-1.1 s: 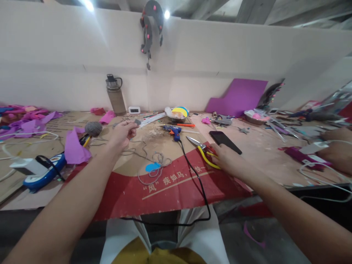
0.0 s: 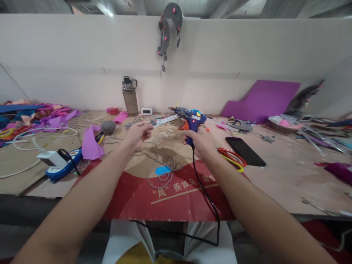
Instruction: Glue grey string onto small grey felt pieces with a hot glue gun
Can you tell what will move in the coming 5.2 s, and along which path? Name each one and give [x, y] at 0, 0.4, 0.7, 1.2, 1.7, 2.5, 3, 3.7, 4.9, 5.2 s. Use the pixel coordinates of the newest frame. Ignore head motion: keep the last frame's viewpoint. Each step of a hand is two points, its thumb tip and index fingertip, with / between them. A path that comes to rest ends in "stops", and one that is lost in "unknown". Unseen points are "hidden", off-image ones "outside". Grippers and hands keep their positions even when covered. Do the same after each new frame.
blue hot glue gun: [191, 119] [182, 123] [182, 126] [179, 128] stops
right hand: [184, 131]/[184, 127] [175, 135]/[174, 132] [175, 135]/[175, 133] [173, 137]/[174, 134] stops

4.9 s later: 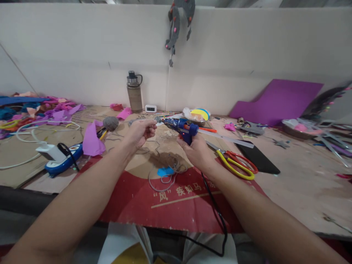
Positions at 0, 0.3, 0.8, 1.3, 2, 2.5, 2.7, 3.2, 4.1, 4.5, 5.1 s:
blue hot glue gun: [184, 128] [184, 128] [184, 128] [184, 128] [184, 128] [186, 130] [187, 136] [189, 139] [191, 145] stops
small grey felt piece with grey string: [158, 119] [158, 119] [158, 119] [158, 119] [158, 119] [161, 120] [167, 124] [175, 139] [171, 129] [176, 131] [173, 130]
left hand: [157, 122]/[154, 124] [158, 123]/[155, 125] [158, 123]/[155, 125] [158, 123]/[155, 125] [159, 123]/[155, 125] [160, 123]/[157, 126] [166, 127]/[162, 131] [174, 141]/[171, 143] [173, 128]/[168, 132] [178, 134]/[172, 138] [175, 132]/[170, 132]
right hand: [178, 138]/[179, 134] [178, 137]/[178, 135] [178, 138]/[178, 136] [177, 138]/[178, 135] [178, 138]/[178, 135] [180, 139]/[182, 139] [185, 141]/[190, 146] [176, 137]/[175, 137] [208, 111]/[206, 127] [179, 133]/[180, 130] [202, 117]/[199, 132]

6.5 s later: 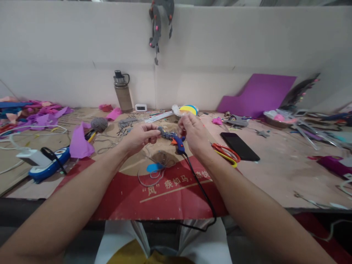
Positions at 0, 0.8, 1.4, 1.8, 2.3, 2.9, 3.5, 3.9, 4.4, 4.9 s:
left hand: [162, 132]/[159, 134] [162, 138]/[159, 139] [165, 130]/[167, 132] [162, 131]/[158, 134] [162, 134]/[159, 137] [160, 132]/[156, 132] [165, 135]/[162, 137] [161, 130]/[156, 133] [166, 137]/[162, 140] unknown
right hand: [183, 113]/[182, 126] [180, 116]/[184, 129] [169, 126]/[172, 130] [174, 125]/[177, 132] [166, 130]/[168, 137] [188, 111]/[189, 123] [166, 130]/[168, 134] [181, 113]/[182, 123] [164, 130]/[170, 137] [171, 130]/[176, 143]

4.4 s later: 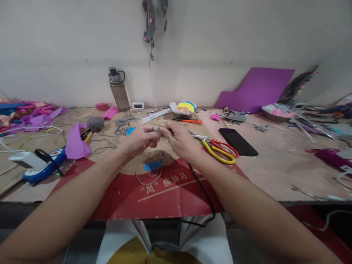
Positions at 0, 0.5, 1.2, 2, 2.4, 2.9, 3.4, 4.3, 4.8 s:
small grey felt piece with grey string: [159, 130] [161, 131] [163, 132] [159, 132] [163, 129] [159, 127] [154, 127] [147, 118] [144, 117]
right hand: [160, 128]/[167, 135] [167, 128]/[173, 141] [165, 126]/[168, 130] [162, 128]/[166, 134] [167, 124]/[170, 131] [166, 128]/[164, 127] [174, 124]/[174, 125] [197, 136]/[195, 133] [216, 149]/[213, 143]

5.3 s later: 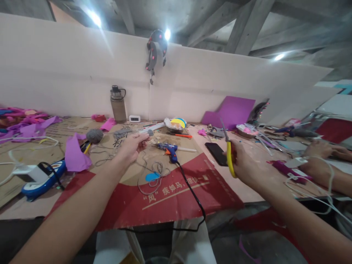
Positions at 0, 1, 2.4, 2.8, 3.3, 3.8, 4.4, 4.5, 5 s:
scissors with red and yellow handles: [229, 149] [176, 148] [182, 143] [178, 149] [178, 149] [178, 148] [179, 148] [184, 144] [188, 140]
small grey felt piece with grey string: [150, 133] [153, 142] [156, 139] [156, 140] [158, 139] [158, 139] [158, 142] [156, 141] [168, 146]
left hand: [149, 135]/[148, 137] [155, 142]/[154, 144] [156, 139]/[152, 141] [155, 141]/[153, 141] [158, 142]/[157, 143] [157, 142]/[155, 141] [158, 140]/[155, 142] [159, 140]/[157, 141] [166, 148]/[166, 142]
right hand: [227, 156]/[223, 146] [175, 155]/[171, 145] [177, 149]/[175, 140] [174, 156]/[172, 145] [177, 154]/[173, 144] [177, 154]/[173, 145] [174, 152]/[173, 145] [174, 148]/[173, 144] [172, 147]/[175, 140]

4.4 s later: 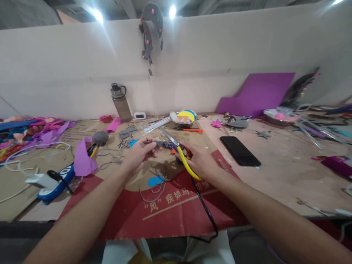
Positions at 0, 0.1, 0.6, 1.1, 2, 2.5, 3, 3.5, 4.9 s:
scissors with red and yellow handles: [180, 152] [185, 149] [187, 145] [180, 148] [178, 151] [188, 147] [217, 167] [223, 176] [237, 178]
small grey felt piece with grey string: [158, 144] [155, 143] [169, 149] [165, 145] [156, 141] [156, 139] [152, 136] [155, 137] [165, 146]
left hand: [157, 143]/[155, 144] [158, 142]/[156, 142] [166, 152]/[166, 145] [163, 146]/[161, 150] [155, 144]/[154, 146] [155, 140]/[153, 145] [151, 138]/[149, 143] [154, 139]/[151, 145] [163, 149]/[165, 153]
right hand: [178, 154]/[177, 145] [176, 150]/[177, 144] [172, 151]/[177, 141] [172, 153]/[174, 142] [180, 156]/[177, 144] [183, 148]/[182, 138] [215, 170]/[208, 161] [223, 171]/[209, 161] [168, 146]/[174, 149]

